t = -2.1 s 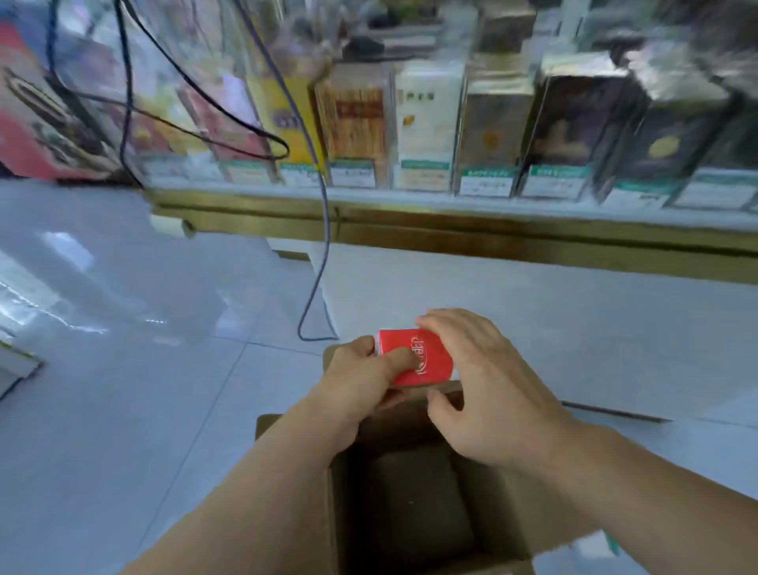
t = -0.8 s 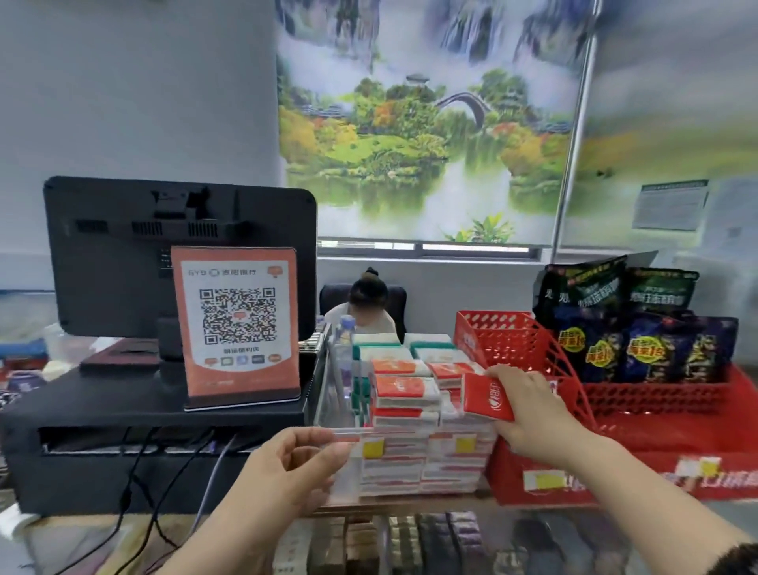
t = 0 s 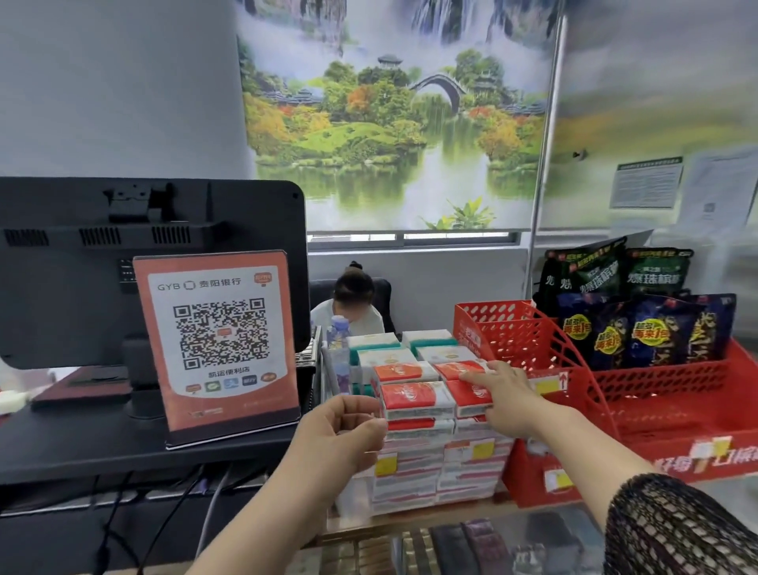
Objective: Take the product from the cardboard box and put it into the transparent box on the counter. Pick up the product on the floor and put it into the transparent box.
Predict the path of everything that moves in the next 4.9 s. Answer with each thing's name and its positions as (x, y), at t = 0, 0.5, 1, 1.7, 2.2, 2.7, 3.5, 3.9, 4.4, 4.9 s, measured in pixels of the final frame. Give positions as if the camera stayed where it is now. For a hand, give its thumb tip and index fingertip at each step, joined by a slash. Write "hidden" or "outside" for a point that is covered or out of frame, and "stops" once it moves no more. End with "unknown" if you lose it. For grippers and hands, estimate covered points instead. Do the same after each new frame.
red and white tissue pack: (471, 392) (481, 393) (491, 393) (481, 394) (491, 394) (495, 398) stops
left hand: (384, 424)/(381, 410) (421, 389)/(416, 376) (433, 386)/(427, 374) (446, 386)/(443, 371) (411, 375)/(416, 368) (390, 366)/(384, 380) (383, 362)/(387, 374) (452, 373)/(468, 371) (537, 554)/(557, 556) outside
right hand: (496, 408)/(460, 369) (493, 418)/(465, 367) (494, 412)/(470, 355) (473, 399)/(464, 365) (479, 398)/(466, 361) (440, 359)/(429, 346) (432, 352)/(425, 342) (509, 355)/(487, 350) (589, 525)/(571, 524) outside

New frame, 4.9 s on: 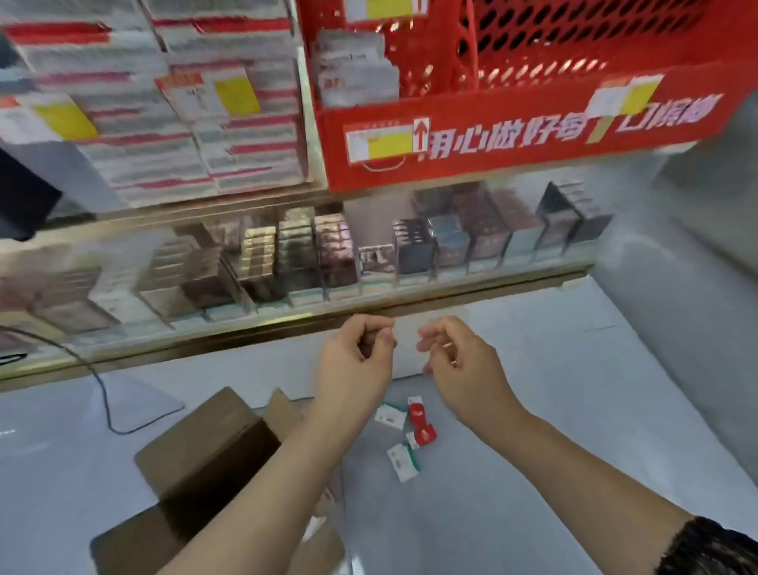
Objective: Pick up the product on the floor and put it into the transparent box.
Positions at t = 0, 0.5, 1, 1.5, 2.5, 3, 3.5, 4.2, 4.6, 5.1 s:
green and white tissue pack: (403, 462) (403, 462) (403, 462) (403, 455) hidden hidden hidden outside outside outside
left hand: (386, 327)/(397, 324) (405, 432)/(408, 428) (412, 455)/(394, 445) (418, 464)/(386, 448) unknown
right hand: (435, 344)/(417, 334) (460, 446)/(452, 438) (428, 432)/(424, 427) (426, 446)/(425, 442) (363, 345)/(343, 332) outside unknown

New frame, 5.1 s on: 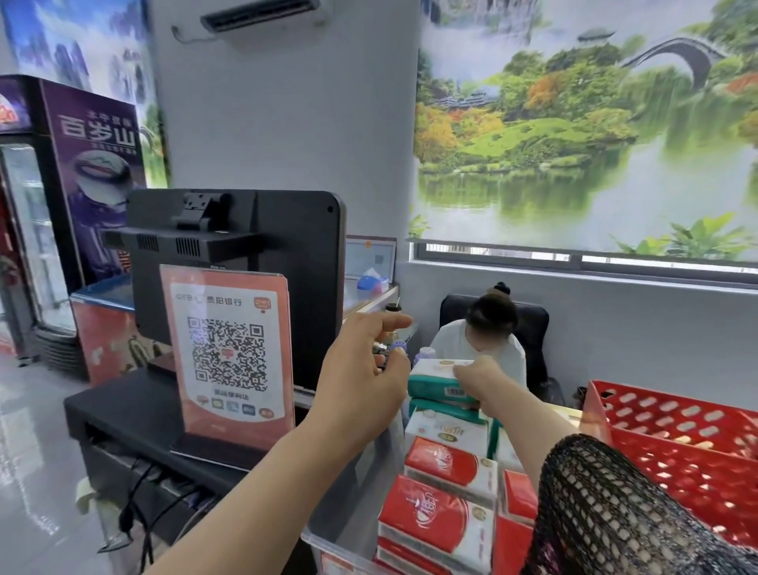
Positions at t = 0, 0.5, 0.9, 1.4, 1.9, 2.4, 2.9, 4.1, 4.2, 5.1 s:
left hand: (406, 345)/(419, 315) (398, 359)/(408, 328) (413, 364)/(425, 336) (556, 539)/(588, 518) outside outside outside outside outside unknown
right hand: (457, 368)/(465, 370) (461, 376)/(467, 384) (485, 351)/(485, 360) (595, 510)/(574, 495) outside unknown

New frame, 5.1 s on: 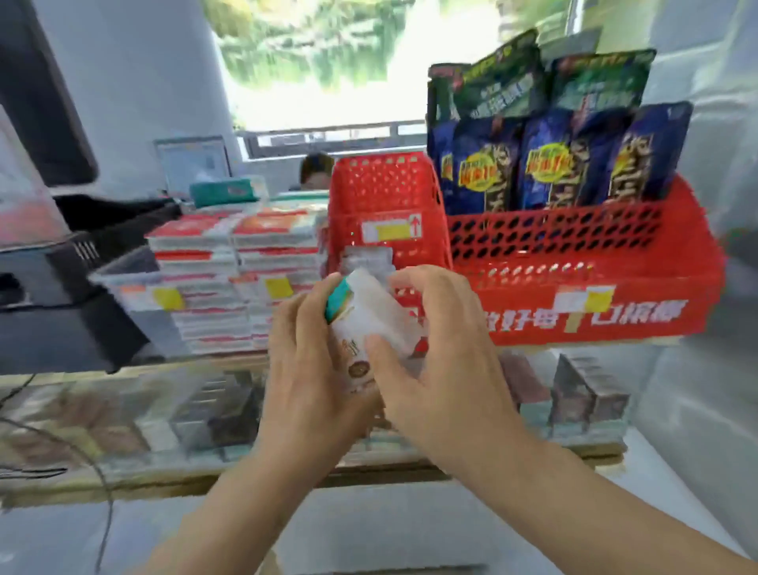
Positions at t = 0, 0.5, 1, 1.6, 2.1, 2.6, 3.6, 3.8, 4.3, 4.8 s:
green and white tissue pack: (370, 326) (163, 218) (251, 120) (293, 169) (293, 181) stops
left hand: (389, 367)/(338, 281) (138, 245)/(165, 116) (107, 165)/(25, 27) (95, 126)/(109, 83) (108, 110)/(115, 61) (112, 87)/(118, 40) (461, 424)/(481, 416) (482, 490)/(501, 486) outside outside
right hand: (372, 333)/(384, 278) (155, 242)/(138, 155) (250, 144)/(247, 88) (294, 174)/(297, 155) (294, 187)/(293, 168) (249, 121)/(243, 107) (521, 431)/(499, 407) (529, 507)/(510, 486) outside/(474, 563) outside

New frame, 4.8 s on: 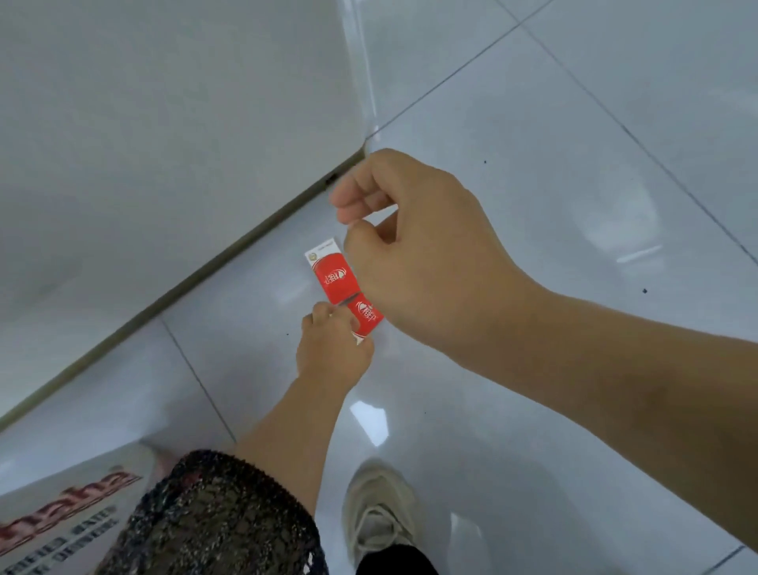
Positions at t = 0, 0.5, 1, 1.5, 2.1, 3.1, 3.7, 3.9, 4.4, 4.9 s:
red and white tissue pack: (362, 318) (368, 316) (316, 309) hidden hidden hidden hidden hidden hidden hidden
left hand: (357, 329)/(347, 317) (368, 337)/(354, 320) (337, 358)/(309, 345) unknown

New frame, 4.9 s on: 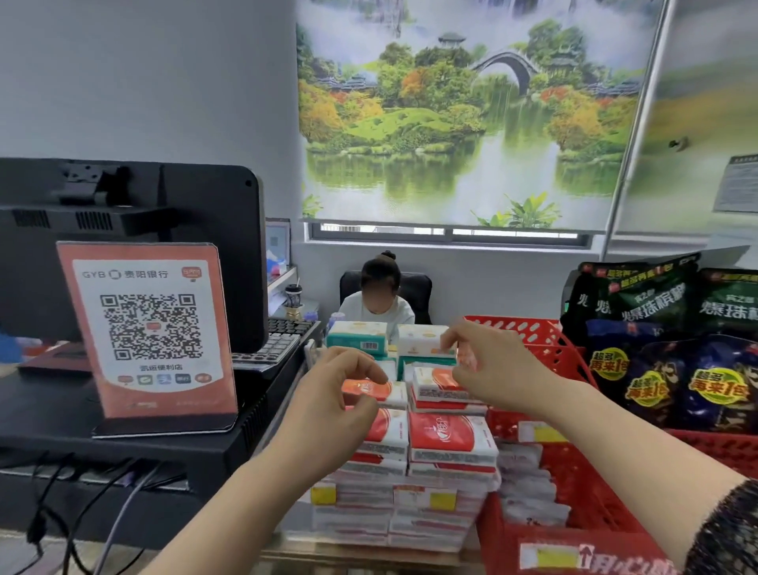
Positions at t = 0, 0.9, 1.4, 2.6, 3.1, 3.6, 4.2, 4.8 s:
red and white tissue pack: outside outside outside outside outside outside outside (360, 388)
left hand: (368, 393)/(389, 382) outside outside outside outside outside outside (356, 428)/(340, 389)
right hand: (448, 365)/(438, 346) outside outside outside outside outside outside (392, 409)/(372, 325)

